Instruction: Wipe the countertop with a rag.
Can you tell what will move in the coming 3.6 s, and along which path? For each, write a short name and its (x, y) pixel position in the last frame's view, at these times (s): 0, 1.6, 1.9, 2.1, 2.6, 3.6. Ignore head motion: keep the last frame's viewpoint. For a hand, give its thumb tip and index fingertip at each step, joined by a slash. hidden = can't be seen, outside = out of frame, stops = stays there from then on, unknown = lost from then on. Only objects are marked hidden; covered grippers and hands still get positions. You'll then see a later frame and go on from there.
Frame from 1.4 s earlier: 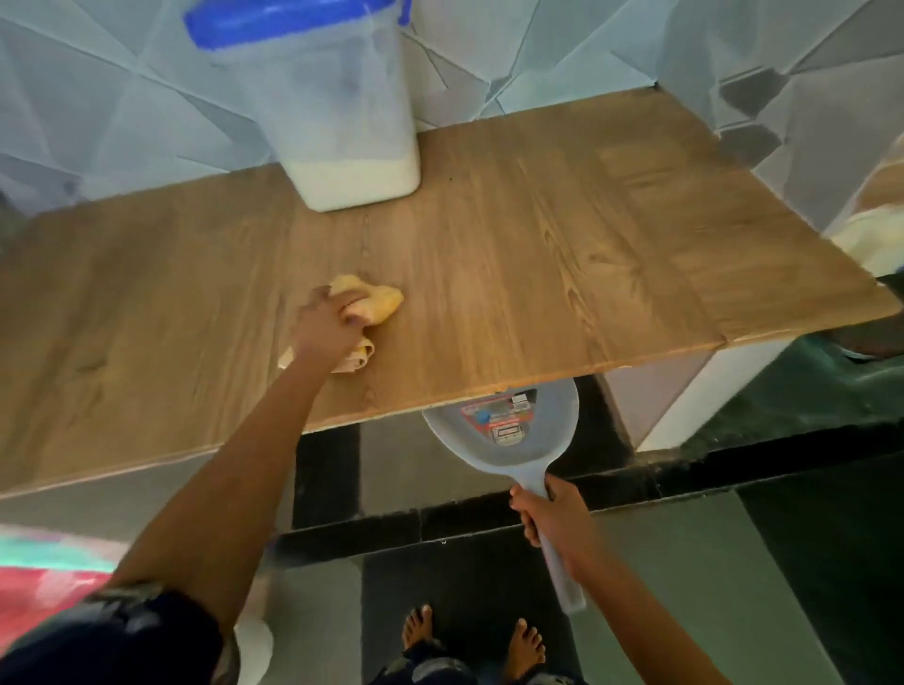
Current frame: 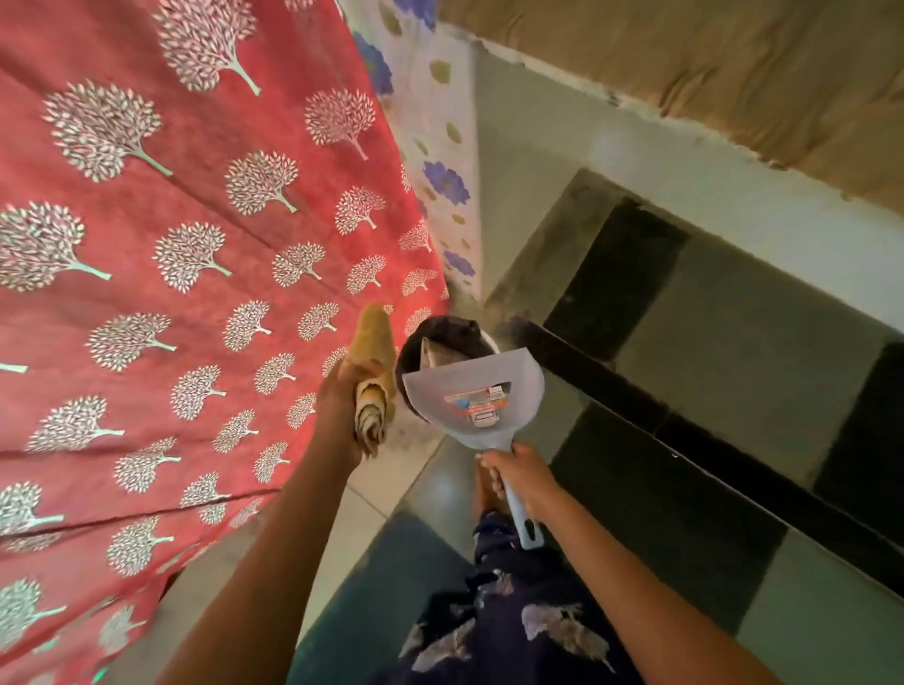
yellow rag: (371, 374) hidden (361, 361) (368, 357) (473, 201) outside
gray plastic dustpan: (480, 410) (453, 352) (457, 362) (453, 370) (453, 370) hidden
right hand: (487, 465)/(487, 470) (434, 380)/(424, 378) (433, 390)/(437, 401) (437, 382)/(446, 385) (590, 217)/(607, 203) outside

